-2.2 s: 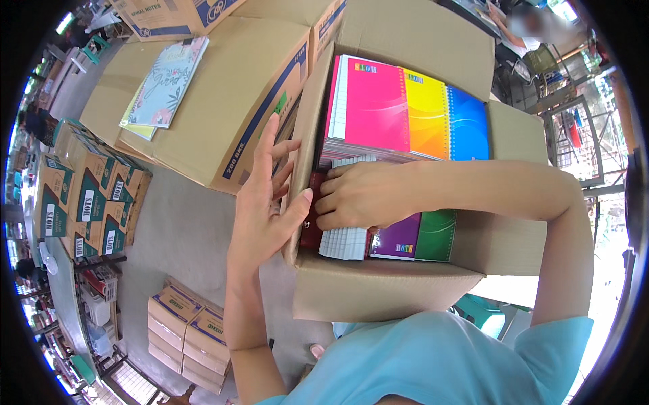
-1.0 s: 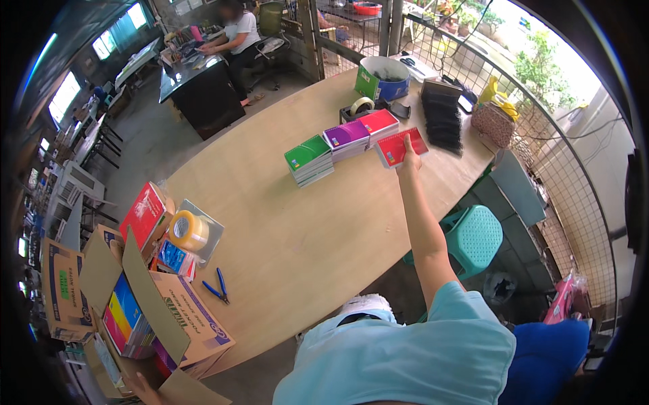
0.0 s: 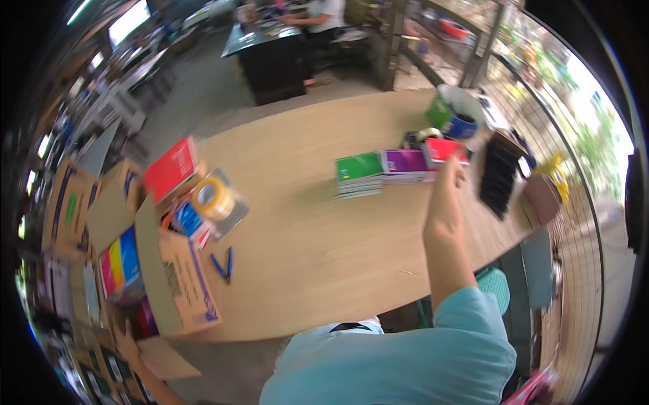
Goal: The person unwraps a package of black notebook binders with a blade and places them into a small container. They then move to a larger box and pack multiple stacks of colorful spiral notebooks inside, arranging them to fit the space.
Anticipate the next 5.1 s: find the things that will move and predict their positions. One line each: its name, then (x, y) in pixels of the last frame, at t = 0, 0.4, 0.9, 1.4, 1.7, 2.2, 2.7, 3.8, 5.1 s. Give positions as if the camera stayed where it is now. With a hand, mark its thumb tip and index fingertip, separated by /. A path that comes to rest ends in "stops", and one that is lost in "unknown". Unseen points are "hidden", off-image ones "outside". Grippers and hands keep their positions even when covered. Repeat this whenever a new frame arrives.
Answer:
blue-handled pliers: (225, 267) (225, 267) (225, 267) (277, 213) (392, 151) (386, 164) stops
purple notebook stack: (148, 317) (148, 317) (148, 317) (148, 317) (148, 317) (148, 317) (148, 317) (169, 312) (163, 315)
open cardboard box of notebooks: (152, 278) (158, 272) (159, 269) (159, 269) (159, 269) (159, 269) (165, 275) (183, 275) (185, 274)
left hand: (129, 315)/(117, 308) (136, 309)/(125, 297) (229, 359)/(229, 337) (283, 222)/(276, 220) (385, 163)/(382, 155) (285, 351)/(295, 320) (118, 314)/(114, 303) (148, 339)/(143, 335) (151, 341)/(146, 338)
right hand: (461, 147)/(465, 180) (459, 162)/(478, 163) (364, 184)/(374, 167) (366, 197)/(374, 175) (380, 211)/(385, 194) (376, 205)/(377, 196) (143, 322)/(132, 311) (180, 315)/(171, 304) (170, 306)/(168, 305)

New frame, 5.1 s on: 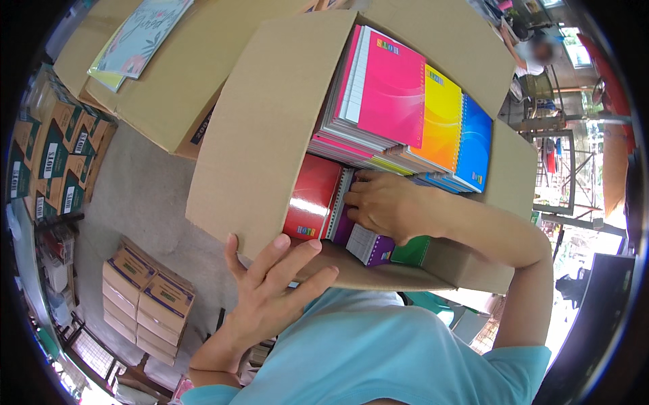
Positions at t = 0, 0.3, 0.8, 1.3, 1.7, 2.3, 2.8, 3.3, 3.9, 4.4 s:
purple notebook stack: (370, 238) (376, 236) (576, 248) (495, 252) (501, 249) (505, 245) stops
green notebook stack: (411, 251) (411, 251) (411, 251) (411, 251) (411, 251) (411, 251) (411, 251) (411, 251) (395, 236) (402, 230)
open cardboard box of notebooks: (380, 172) (371, 161) (337, 137) (286, 106) (267, 102) (260, 114) (297, 123) (355, 151) (374, 168) (375, 166)
left hand: (306, 276)/(324, 279) (309, 280)/(317, 276) (354, 288)/(326, 241) (240, 240)/(210, 213) (214, 213)/(189, 186) (183, 214)/(166, 192) (259, 246)/(224, 209) (343, 279)/(313, 258) (353, 289)/(317, 268) (353, 287)/(321, 268)
right hand: (387, 227)/(362, 213) (392, 233)/(372, 210) (553, 251)/(567, 235) (486, 256)/(490, 242) (490, 252)/(499, 237) (498, 253)/(499, 263) (506, 247)/(503, 250) (474, 252)/(465, 232) (420, 250)/(382, 219) (431, 248)/(396, 220)

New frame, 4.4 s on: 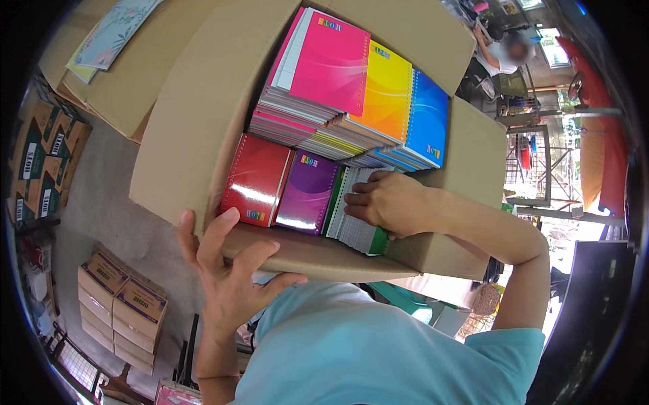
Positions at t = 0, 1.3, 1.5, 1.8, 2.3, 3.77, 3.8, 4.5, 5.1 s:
green notebook stack: (360, 218) (361, 224) (360, 223) (356, 219) (500, 180) (460, 221) (460, 221) hidden hidden
open cardboard box of notebooks: (335, 157) (331, 156) (329, 152) (319, 155) (319, 155) (319, 155) (319, 155) (320, 145) (331, 158)
left hand: (302, 274)/(262, 250) (302, 275)/(261, 246) (304, 274)/(262, 241) (301, 312)/(224, 263) (428, 400)/(271, 289) (310, 329)/(175, 344) (310, 320)/(197, 330) (267, 273)/(243, 231) (208, 155)/(195, 57)
right hand: (393, 236)/(353, 207) (385, 229)/(345, 211) (386, 227)/(349, 211) (386, 227)/(344, 203) (485, 258)/(495, 172) (483, 239)/(473, 238) (488, 240)/(479, 238) (299, 198)/(275, 181) (250, 199)/(230, 180)

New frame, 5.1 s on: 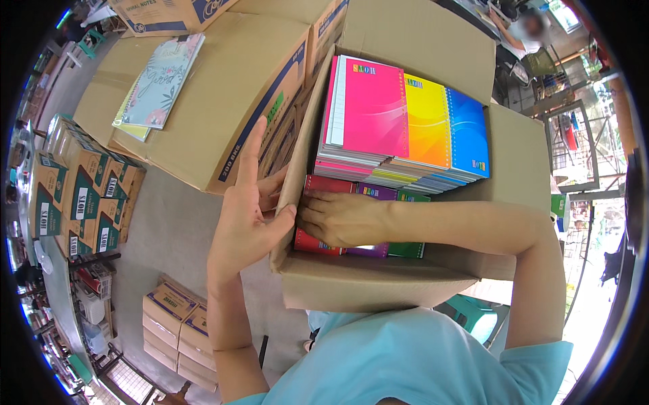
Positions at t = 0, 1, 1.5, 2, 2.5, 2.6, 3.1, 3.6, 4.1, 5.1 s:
red notebook stack: (322, 218) (337, 233) (344, 238) (344, 238) (345, 238) (346, 239) (347, 237) (344, 233) (343, 231) (397, 223)
left hand: (290, 204)/(260, 120) (295, 207)/(276, 122) (296, 211)/(280, 134) (295, 212)/(282, 134) (294, 212)/(284, 133) (294, 212)/(284, 133) (293, 211)/(283, 131) (302, 209)/(278, 127) (300, 209)/(278, 126) (307, 189)/(253, 122)
right hand: (324, 231)/(304, 217) (338, 232)/(308, 220) (357, 231)/(351, 228) (349, 231)/(346, 226) (356, 234)/(331, 225) (357, 233)/(330, 224) (329, 233)/(304, 223) (333, 233)/(314, 221) (365, 233)/(338, 224) (382, 239)/(365, 234)

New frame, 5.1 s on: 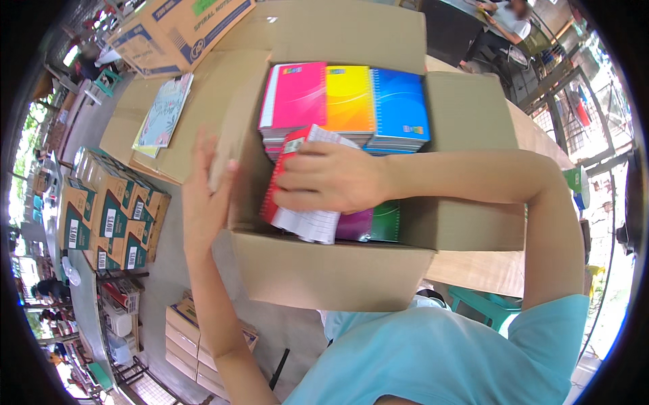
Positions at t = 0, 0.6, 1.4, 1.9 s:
red notebook stack: (309, 184) (594, 202) (507, 255) (518, 264)
open cardboard box of notebooks: (340, 162) (383, 156) stops
left hand: (236, 165)/(202, 126) (403, 396)/(378, 306) (499, 267)/(510, 235) (518, 271)/(516, 247)
right hand: (309, 204)/(280, 195) (584, 212)/(599, 187) (496, 270)/(520, 251) (522, 274)/(527, 259)

